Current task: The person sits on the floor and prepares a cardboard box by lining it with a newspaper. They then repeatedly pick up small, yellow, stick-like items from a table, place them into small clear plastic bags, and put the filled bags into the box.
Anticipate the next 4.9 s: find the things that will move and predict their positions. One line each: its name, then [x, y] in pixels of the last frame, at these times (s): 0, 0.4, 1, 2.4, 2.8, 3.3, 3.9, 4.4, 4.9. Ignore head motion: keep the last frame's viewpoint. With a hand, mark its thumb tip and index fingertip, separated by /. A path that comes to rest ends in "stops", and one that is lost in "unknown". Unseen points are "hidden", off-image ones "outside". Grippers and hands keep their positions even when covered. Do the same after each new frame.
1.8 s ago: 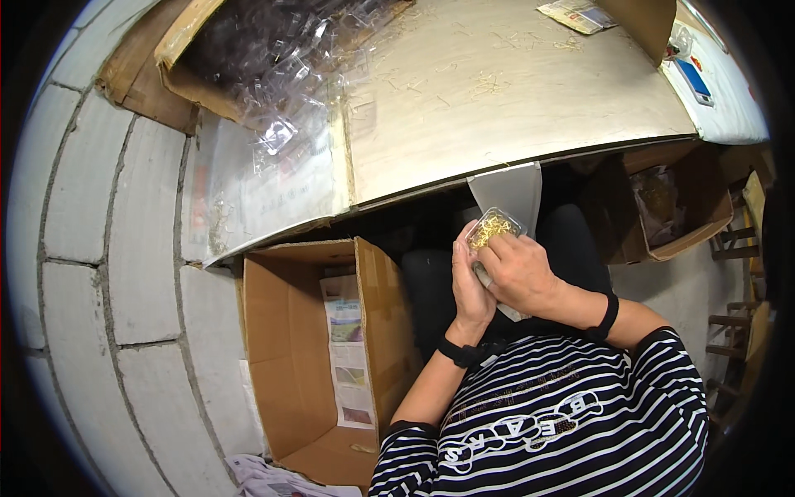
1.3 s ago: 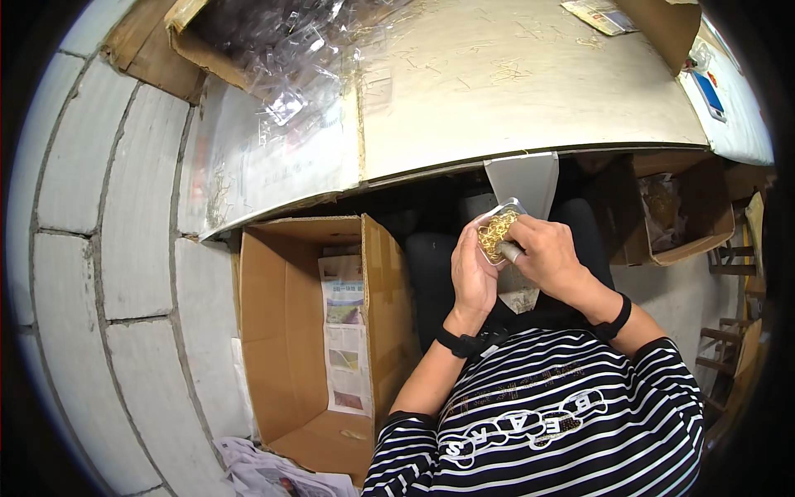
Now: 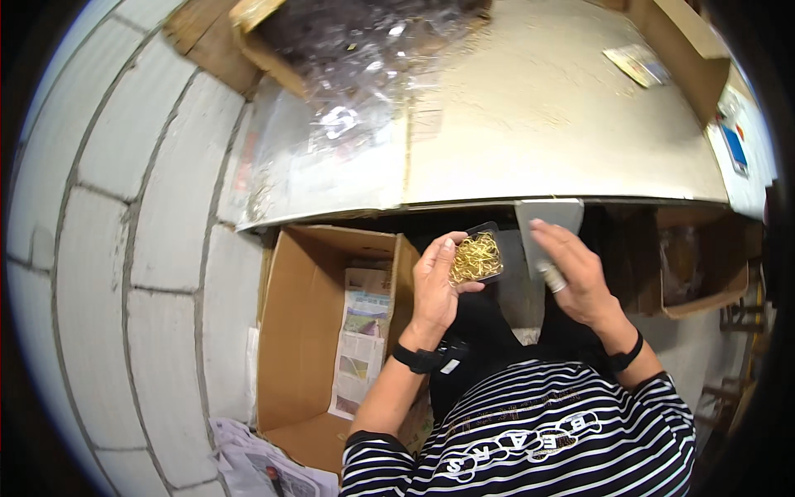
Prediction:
clear plastic pack of gold pins: [477, 256] [336, 262] hidden hidden hidden hidden hidden hidden hidden
small clear plastic pack: hidden hidden hidden [464, 88] [468, 108] [476, 146] [531, 290] [539, 290] [537, 296]
bunch of small gold pins: hidden hidden hidden hidden [547, 133] hidden hidden [533, 285] [517, 301]
left hand: [446, 240]/[465, 236] [317, 258]/[326, 256] [357, 278]/[360, 272] [452, 108]/[447, 102] [455, 99]/[445, 92] [461, 136]/[457, 128] [515, 265]/[529, 268] [521, 268]/[537, 273] [520, 279]/[535, 288]
right hand: [544, 265]/[536, 234] [562, 231]/[549, 202] [559, 199]/[541, 173] [535, 115]/[524, 93] [594, 82]/[600, 70] [514, 138]/[507, 117] [515, 170]/[517, 145] [588, 263]/[583, 238] [542, 317]/[528, 301]

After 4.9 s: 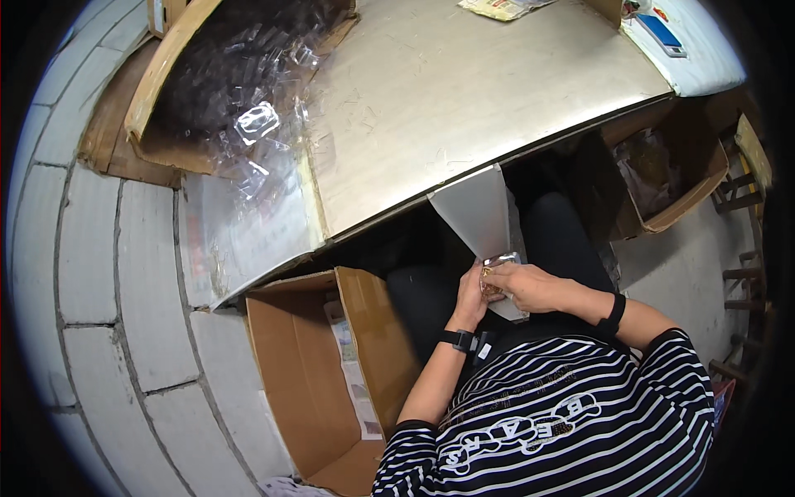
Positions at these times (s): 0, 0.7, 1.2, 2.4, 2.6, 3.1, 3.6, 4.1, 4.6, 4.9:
small clear plastic pack: [499, 270] [479, 274] [471, 269] [473, 245] [484, 242] [482, 271] [481, 258] [475, 247] [467, 250] [462, 259]
bunch of small gold pins: [488, 277] [479, 271] [469, 265] [474, 247] [483, 244] [482, 252] [480, 260] [476, 247] [473, 250] [472, 256]
left hand: [478, 259]/[498, 260] [453, 256]/[472, 247] [442, 251]/[466, 243] [442, 243]/[460, 235] [459, 241]/[475, 234] [460, 247]/[482, 241] [455, 247]/[475, 240] [451, 252]/[462, 239] [450, 252]/[459, 242] [440, 257]/[448, 244]
right hand: [510, 290]/[489, 280] [491, 269]/[470, 247] [477, 264]/[460, 243] [500, 279]/[486, 264] [496, 279]/[479, 273] [480, 274]/[469, 259] [489, 266]/[475, 255] [485, 289]/[474, 278] [480, 285]/[470, 276] [450, 225]/[429, 221]

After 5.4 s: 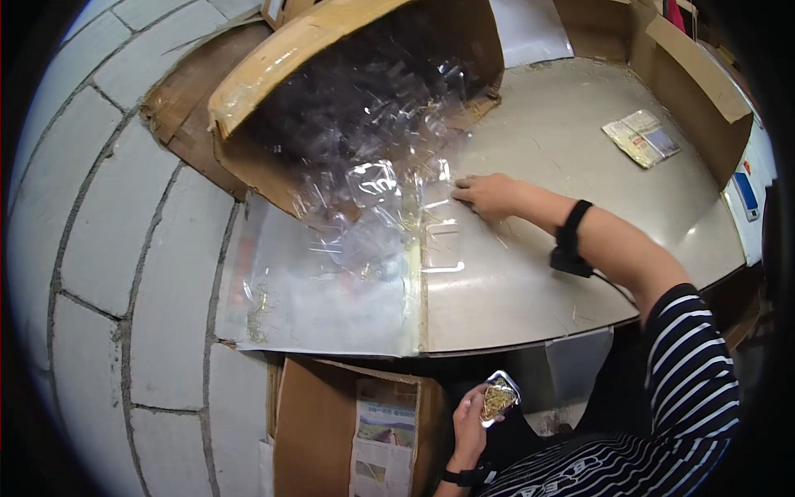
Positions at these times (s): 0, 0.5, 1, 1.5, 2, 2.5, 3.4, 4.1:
small clear plastic pack: [498, 396] [519, 390] [531, 386] [540, 398] [543, 400] [542, 406] [549, 409] [538, 410]
bunch of small gold pins: [497, 399] [516, 393] [528, 386] [537, 399] [540, 399] [540, 408] [546, 410] [537, 411]
left hand: [480, 395]/[488, 386] [489, 387]/[509, 376] [504, 397]/[513, 373] [514, 401]/[527, 383] [514, 399]/[531, 385] [519, 400]/[534, 390] [525, 400]/[543, 392] [523, 402]/[532, 394]
right hand: [480, 206]/[464, 196] [601, 320]/[587, 301] [550, 409]/[548, 402] [565, 402]/[566, 396] [569, 409]/[573, 394] [575, 416]/[568, 411] [563, 431]/[560, 421] [588, 384]/[587, 367]

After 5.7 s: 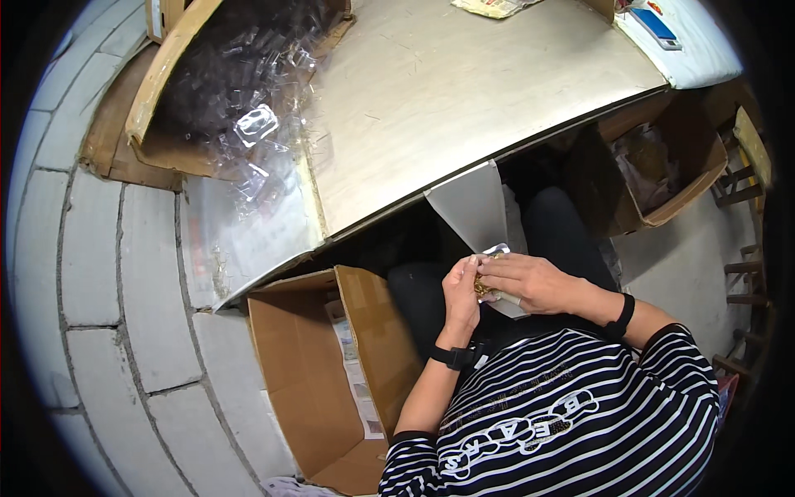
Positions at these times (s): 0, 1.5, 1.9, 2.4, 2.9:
small clear plastic pack: [491, 270] [280, 324] [346, 325] [412, 306] [420, 309]
bunch of small gold pins: [481, 285] [281, 326] [347, 325] [412, 306] [420, 309]
left hand: [472, 257]/[486, 256] [260, 337]/[267, 323] [340, 335]/[342, 333] [406, 312]/[405, 310] [408, 318]/[409, 315]
right hand: [505, 294]/[485, 278] [521, 231]/[501, 213] [512, 241]/[485, 229] [505, 240]/[480, 230] [507, 246]/[488, 238]

